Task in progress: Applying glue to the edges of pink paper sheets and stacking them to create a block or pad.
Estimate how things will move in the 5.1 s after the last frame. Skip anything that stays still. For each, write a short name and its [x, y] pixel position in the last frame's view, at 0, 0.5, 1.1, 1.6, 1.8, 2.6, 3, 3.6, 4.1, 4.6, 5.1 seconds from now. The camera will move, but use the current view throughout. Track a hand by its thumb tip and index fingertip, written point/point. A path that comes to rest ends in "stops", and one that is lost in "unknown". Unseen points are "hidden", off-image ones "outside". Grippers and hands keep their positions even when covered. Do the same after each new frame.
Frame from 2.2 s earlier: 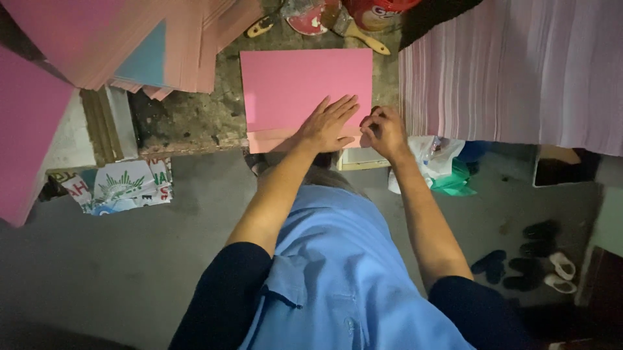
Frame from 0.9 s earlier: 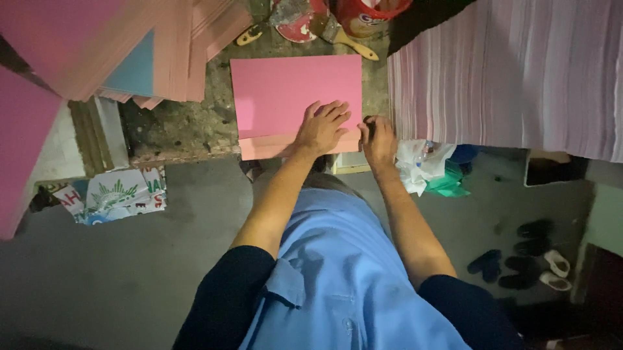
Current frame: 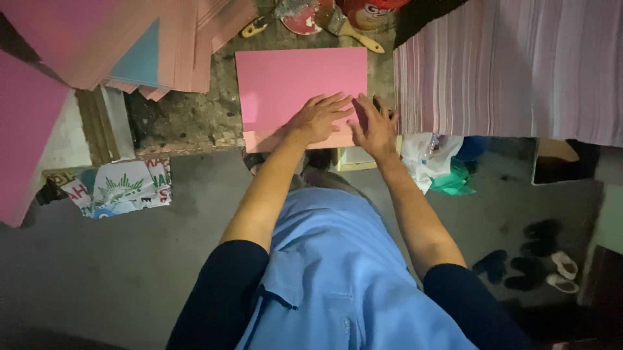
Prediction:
left hand: [338, 130]/[352, 112] [331, 136]/[330, 92] [329, 133]/[326, 91] [326, 120]/[326, 92] [327, 123]/[326, 92] [322, 114]/[327, 93] [268, 144]/[261, 106] [255, 151]/[254, 109] [254, 139]/[252, 112] [249, 129]/[254, 111] [256, 133]/[250, 111]
right hand: [349, 121]/[356, 98] [333, 129]/[347, 99] [325, 117]/[335, 88] [334, 118]/[336, 94] [338, 125]/[339, 92] [349, 120]/[346, 91] [315, 125]/[312, 111] [252, 133]/[259, 129] [252, 131]/[258, 129] [249, 129]/[255, 100] [250, 133]/[265, 87]

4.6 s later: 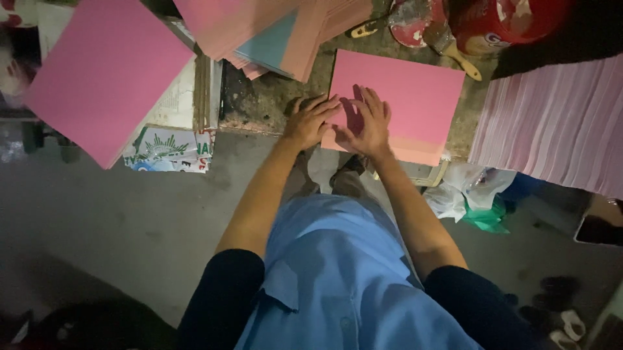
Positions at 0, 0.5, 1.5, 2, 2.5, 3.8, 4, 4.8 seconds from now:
left hand: [330, 125]/[340, 110] [338, 131]/[337, 109] [347, 124]/[342, 105] [357, 132]/[360, 96] [362, 132]/[358, 94] [370, 130]/[374, 95] [372, 131]/[375, 95] [366, 133]/[376, 100]
right hand: [336, 126]/[349, 100] [338, 131]/[362, 90] [351, 135]/[374, 87] [355, 139]/[378, 93] [361, 145]/[386, 83] [376, 141]/[418, 82] [377, 128]/[431, 79] [386, 141]/[430, 83]

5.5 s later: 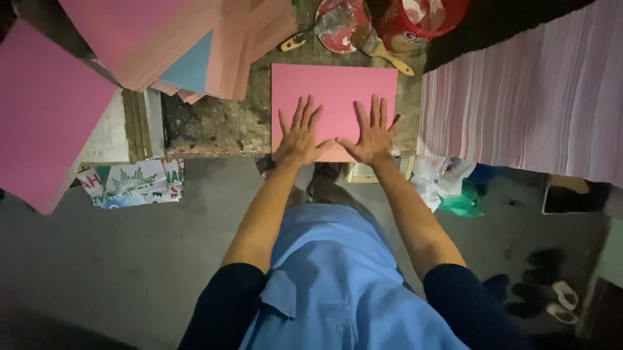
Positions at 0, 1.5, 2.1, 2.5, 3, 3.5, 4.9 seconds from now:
left hand: [332, 138]/[321, 106] [316, 139]/[317, 111] [285, 153]/[285, 129] [288, 153]/[287, 132] [283, 147]/[285, 143] [282, 150]/[283, 145] [281, 139]/[284, 139]
right hand: [335, 139]/[356, 101] [355, 124]/[357, 98] [325, 140]/[336, 106] [284, 154]/[286, 126] [291, 151]/[289, 127] [290, 149]/[283, 126] [371, 172]/[394, 152]

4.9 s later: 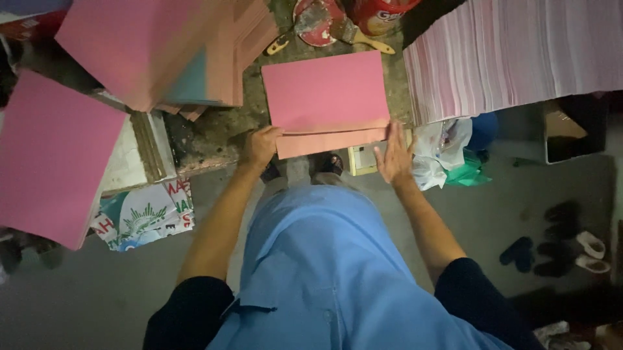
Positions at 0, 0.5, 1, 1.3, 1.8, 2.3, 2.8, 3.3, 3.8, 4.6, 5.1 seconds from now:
left hand: [282, 134]/[285, 133] [278, 134]/[284, 133] [278, 138]/[282, 138] [287, 144]/[286, 142] [282, 148]/[283, 143] [310, 143]/[304, 135] [324, 138]/[316, 139] [348, 133]/[352, 119] [362, 132]/[353, 127] [382, 128]/[374, 120] [369, 130]/[363, 124]
right hand: [374, 146]/[392, 121] [373, 130]/[361, 129] [375, 125]/[389, 122] [335, 124]/[330, 131] [327, 126]/[327, 135] [328, 129]/[330, 134] [359, 118]/[355, 123] [368, 116]/[362, 120] [403, 118]/[366, 119] [405, 121]/[381, 127] [372, 116]/[371, 124]

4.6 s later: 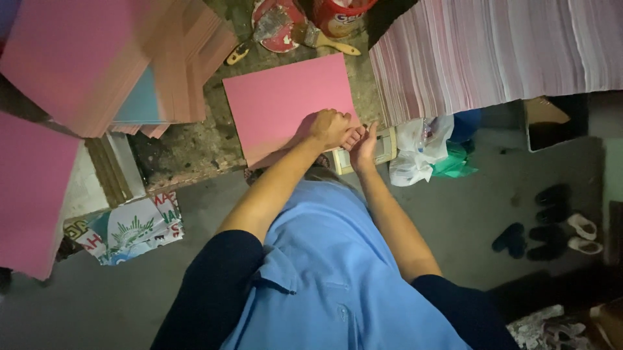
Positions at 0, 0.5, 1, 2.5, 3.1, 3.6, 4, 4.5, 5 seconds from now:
pink paper sheet with peach edge strip: [291, 107] [292, 105] [289, 102] [74, 30] [69, 28] [86, 29] stops
left hand: [353, 130]/[345, 122] [337, 135]/[332, 128] [241, 131]/[241, 142] [96, 117]/[24, 114] [88, 114]/[32, 104] [115, 51]/[51, 17] [127, 69]/[102, 42] [81, 78]/[27, 69] [125, 72]/[88, 46]
right hand: [377, 122]/[353, 128] [342, 119]/[342, 126] [342, 117]/[340, 122] outside [149, 18]/outside [75, 29]/[43, 3] [98, 25]/outside outside [104, 7]/outside

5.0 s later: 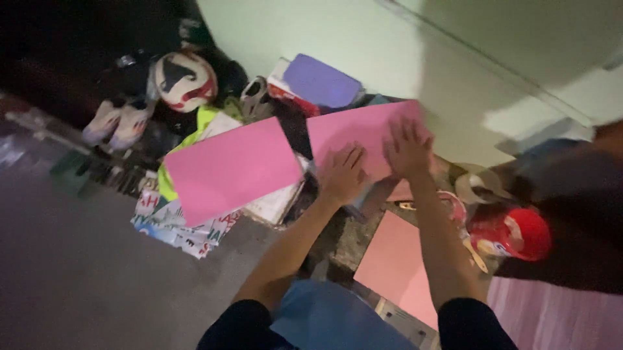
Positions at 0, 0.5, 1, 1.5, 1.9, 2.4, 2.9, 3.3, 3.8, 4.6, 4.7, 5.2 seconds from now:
plain pink paper sheet: [234, 169] [234, 169] [228, 166] [220, 177] [255, 243] [420, 267] [418, 263] [412, 258] [412, 257] [416, 257] stops
left hand: [368, 173]/[366, 149] [216, 214]/[189, 204] [191, 209]/[164, 208] [178, 231]/[161, 212] [188, 284]/[180, 259] [367, 262]/[367, 243] [370, 245]/[364, 232] [373, 243]/[365, 233] [374, 237]/[367, 235] [385, 233]/[373, 227] [385, 232]/[375, 225] [376, 246]/[366, 239]
right hand: [387, 141]/[390, 122] [287, 162]/[282, 146] [239, 202]/[225, 187] [271, 192]/[275, 186] [315, 219]/[305, 220] [468, 286]/[469, 281] [468, 280]/[471, 278] [461, 281]/[464, 279] [463, 278]/[464, 275] [468, 273]/[472, 272] [470, 271]/[472, 270] [473, 295]/[470, 291]

